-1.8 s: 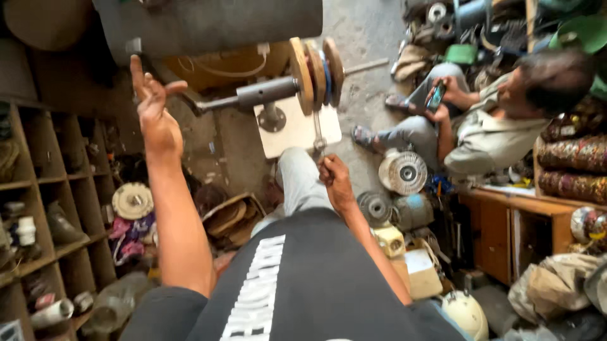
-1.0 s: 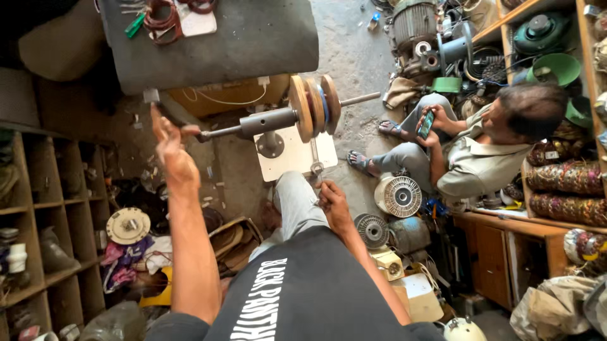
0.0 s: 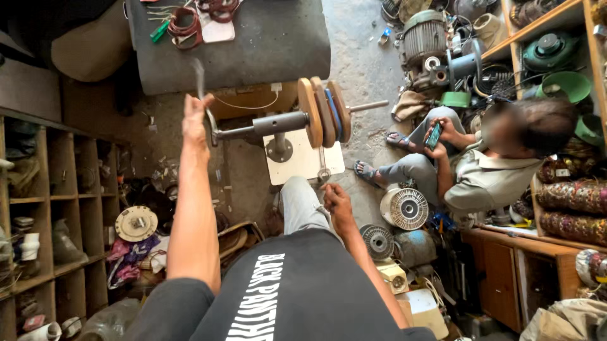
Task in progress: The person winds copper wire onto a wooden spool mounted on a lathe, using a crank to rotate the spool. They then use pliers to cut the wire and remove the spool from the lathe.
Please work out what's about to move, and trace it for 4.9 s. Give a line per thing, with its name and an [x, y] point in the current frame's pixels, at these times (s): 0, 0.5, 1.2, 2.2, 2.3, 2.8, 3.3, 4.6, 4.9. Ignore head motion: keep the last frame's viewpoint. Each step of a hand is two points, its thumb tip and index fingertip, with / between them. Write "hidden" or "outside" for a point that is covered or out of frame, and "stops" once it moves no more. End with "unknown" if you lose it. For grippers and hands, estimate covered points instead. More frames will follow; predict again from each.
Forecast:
metal crank handle: [205, 106] [207, 163] [218, 159] [206, 159] [195, 124] [221, 147] [200, 113] [213, 162] [201, 107]
left hand: [193, 100]/[196, 96] [197, 150]/[199, 133] [212, 161]/[220, 156] [196, 152]/[194, 133] [187, 133]/[184, 111] [218, 139]/[223, 132] [187, 105]/[177, 86] [201, 155]/[198, 138] [181, 82]/[169, 67]
right hand: [328, 188]/[323, 189] [326, 184]/[321, 184] [324, 181]/[320, 184] [328, 168]/[322, 170] [325, 175]/[322, 178] [325, 173]/[322, 176] [324, 180]/[320, 183] [325, 171]/[320, 173] [323, 168]/[318, 169]

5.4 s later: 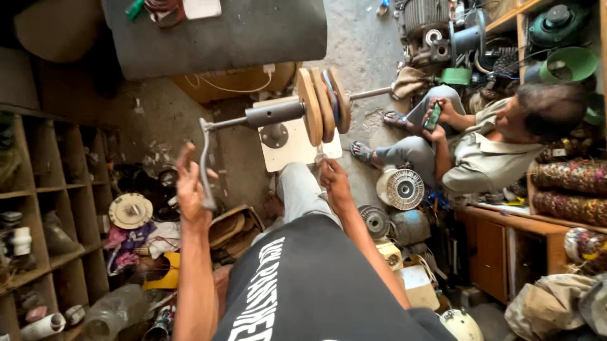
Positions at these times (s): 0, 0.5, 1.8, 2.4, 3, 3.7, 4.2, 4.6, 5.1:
metal crank handle: [204, 163] [209, 131] [215, 133] stops
left hand: [190, 166]/[190, 148] [197, 109]/[211, 109] [333, 130]/[334, 114] [326, 116]/[328, 106] [323, 108]/[322, 100] [321, 111]/[320, 104] [321, 105]/[320, 99] [322, 99]/[321, 92] [323, 99]/[321, 94]
right hand: [322, 165]/[318, 160] [323, 166]/[320, 166] [357, 203]/[349, 182] [380, 200]/[370, 190] [348, 98]/[348, 93] [371, 87]/[370, 85] [351, 99]/[354, 97] [349, 105]/[352, 99] [349, 99]/[353, 97]

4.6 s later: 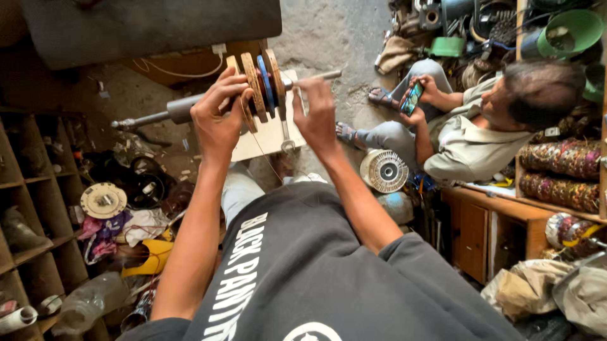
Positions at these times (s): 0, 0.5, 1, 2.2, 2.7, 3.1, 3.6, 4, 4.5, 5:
wooden spool with blue disc: [256, 85] [255, 87] [256, 90] [253, 90] [254, 94] [252, 92] [254, 90] [271, 115] [268, 116] [270, 130]
thin copper wire: [267, 156] [262, 152] [262, 156] [256, 149] [255, 151] [253, 151] [282, 56] [282, 116] [284, 123] [275, 132]
left hand: [250, 90]/[247, 82] [251, 91]/[247, 85] [250, 91]/[247, 85] [249, 92]/[245, 85] [248, 92]/[245, 86] [246, 91]/[244, 83] [248, 94]/[247, 85] [272, 108]/[273, 101] [260, 121]/[257, 98] [263, 134]/[252, 118]
right hand: [294, 92]/[296, 84] [292, 85]/[296, 82] [289, 95]/[291, 87] [293, 82]/[290, 77] [287, 81]/[297, 80] [287, 87]/[293, 74] [294, 44]/[298, 42] [233, 79]/[231, 69] [301, 126]/[295, 113] [299, 146]/[293, 138]

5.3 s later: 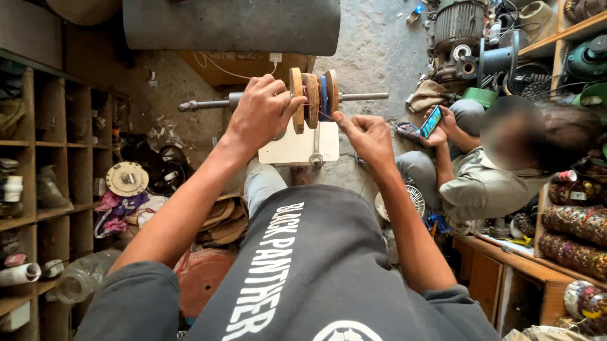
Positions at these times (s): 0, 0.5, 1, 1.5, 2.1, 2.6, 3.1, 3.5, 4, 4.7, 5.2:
thin copper wire: [321, 113] [317, 95] [305, 102] [310, 110] [319, 106] [307, 118] [302, 108] [302, 105] [302, 102] [294, 76] hidden
left hand: [305, 99]/[286, 103] [294, 107]/[280, 124] [358, 113]/[358, 108] [297, 106]/[306, 107] [299, 100]/[287, 124] [330, 131]/[323, 136] [310, 123]/[298, 133] [297, 105]/[296, 100] [290, 99]/[281, 105] [307, 98]/[297, 110] [311, 97]/[306, 102]
right hand: [335, 114]/[359, 139] [334, 80]/[368, 92] [296, 76]/[301, 70] [333, 110]/[323, 105] [346, 115]/[335, 113] [290, 55]/[305, 65] [323, 103]/[319, 75] [308, 113]/[301, 96] [316, 106]/[314, 97] [285, 45]/[278, 17] [314, 98]/[309, 81]

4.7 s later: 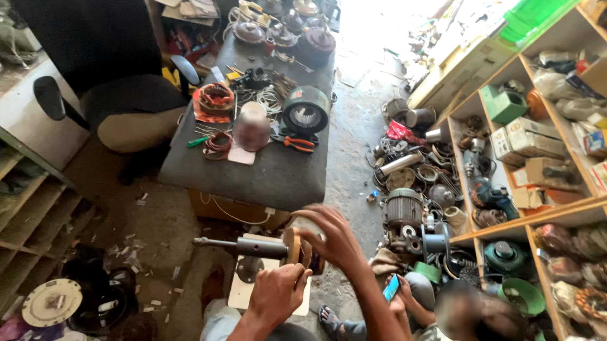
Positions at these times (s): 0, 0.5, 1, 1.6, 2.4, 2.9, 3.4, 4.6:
thin copper wire: [303, 256] hidden hidden [303, 258] [306, 259] [297, 263] [284, 259] hidden
orange-handled pliers: [294, 143] [294, 143] [294, 143] [294, 143] [294, 143] [294, 143] [294, 143] [290, 163]
left hand: [309, 274]/[298, 281] [312, 273]/[307, 276] [299, 252]/[293, 254] [296, 265]/[292, 266] [306, 263]/[296, 264] [283, 260]/[285, 256] [285, 260]/[282, 265] [267, 250]/[269, 254]
right hand: [302, 234]/[302, 216] [310, 269]/[309, 255] [307, 282]/[308, 269] [309, 255]/[306, 259] [315, 267]/[309, 261] [307, 271]/[311, 268] [288, 269]/[287, 263] [293, 173]/[301, 169]

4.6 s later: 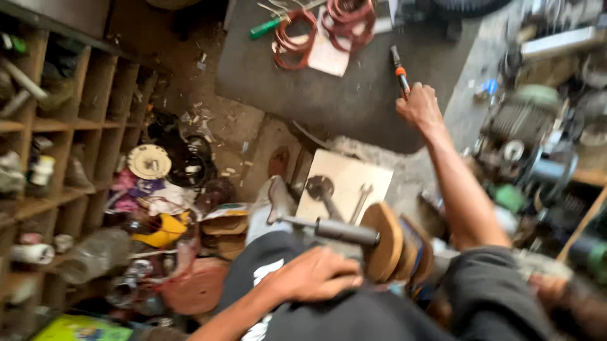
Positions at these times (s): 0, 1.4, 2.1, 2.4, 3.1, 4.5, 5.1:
thin copper wire: hidden [374, 232] [371, 233] [370, 230] [339, 236] hidden [328, 225]
orange-handled pliers: [401, 76] outside outside outside outside hidden hidden
left hand: [352, 282]/[352, 278] outside outside outside outside [191, 215]/[190, 210] [298, 271]/[296, 253]
right hand: [400, 94]/[414, 86] outside outside outside outside [464, 155]/[478, 140] [355, 226]/[358, 223]

